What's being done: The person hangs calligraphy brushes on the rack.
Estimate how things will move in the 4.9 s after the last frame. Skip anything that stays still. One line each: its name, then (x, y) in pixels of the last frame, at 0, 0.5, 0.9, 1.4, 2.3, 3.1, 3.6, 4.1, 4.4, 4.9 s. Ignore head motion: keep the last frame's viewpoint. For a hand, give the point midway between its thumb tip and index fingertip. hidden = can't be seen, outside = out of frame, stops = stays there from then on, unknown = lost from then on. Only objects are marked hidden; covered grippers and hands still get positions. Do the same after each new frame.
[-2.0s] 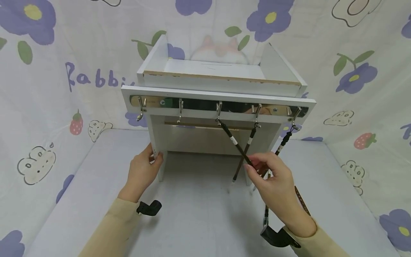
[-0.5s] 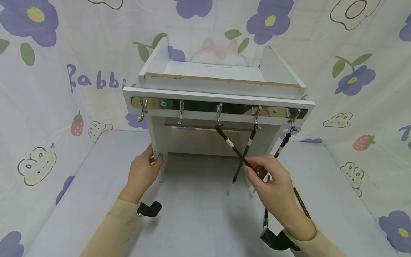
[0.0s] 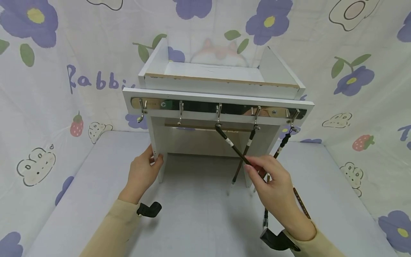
dark brown calligraphy brush: (245, 160) (245, 160) (246, 161) (240, 166) (219, 164) (212, 161) stops
right hand: (246, 161) (246, 162) (246, 164) (240, 169) (220, 172) (223, 174) (238, 178) (260, 183) (273, 184) (288, 184)

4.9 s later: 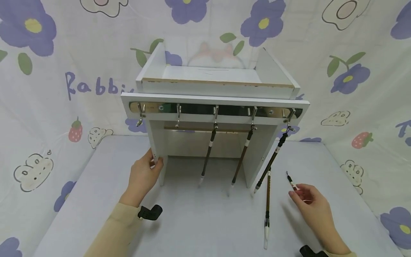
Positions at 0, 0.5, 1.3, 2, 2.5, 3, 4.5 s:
reddish-brown calligraphy brush: (297, 191) (297, 191) (298, 205) (290, 208) (294, 207) (294, 198) (247, 175)
right hand: (288, 184) (294, 186) (293, 190) (288, 197) (289, 195) (290, 183) (275, 168)

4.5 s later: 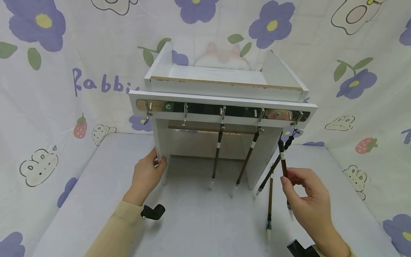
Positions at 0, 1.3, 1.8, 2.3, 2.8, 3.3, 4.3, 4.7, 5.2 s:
reddish-brown calligraphy brush: (286, 178) (244, 170) (230, 170) (216, 167) (213, 165) (213, 165) (205, 168) (195, 167) (194, 167)
right hand: (281, 170) (238, 165) (226, 166) (215, 163) (212, 161) (212, 162) (210, 174) (199, 176) (199, 174)

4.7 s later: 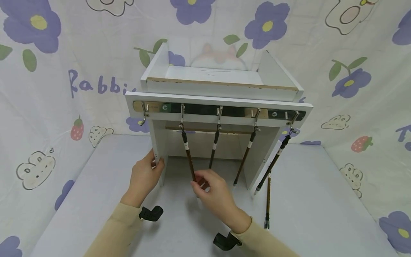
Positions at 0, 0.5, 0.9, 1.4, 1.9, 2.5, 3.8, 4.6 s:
reddish-brown calligraphy brush: (191, 167) (190, 167) (183, 161) stops
right hand: (197, 176) (196, 174) (197, 174) (201, 178) (222, 184) (242, 191) (269, 188) (267, 190)

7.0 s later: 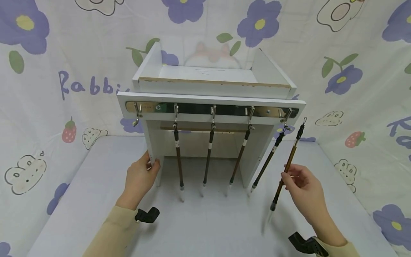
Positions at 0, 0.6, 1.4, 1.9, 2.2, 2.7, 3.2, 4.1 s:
golden-brown calligraphy brush: (285, 173) (289, 169) (248, 172) (234, 170) (221, 169) (206, 171) (192, 170) (179, 166)
right hand: (279, 167) (281, 166) (247, 171) (233, 167) (222, 168) (209, 169) (197, 169) (185, 165)

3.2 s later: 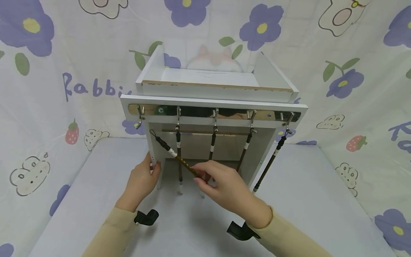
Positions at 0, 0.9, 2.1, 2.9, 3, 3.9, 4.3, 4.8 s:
golden-brown calligraphy brush: (194, 172) (181, 168) (177, 168) (178, 168) (179, 169) (182, 166) (175, 166) (167, 166)
right hand: (199, 172) (187, 167) (183, 166) (184, 166) (184, 167) (198, 173) (193, 178) (185, 181)

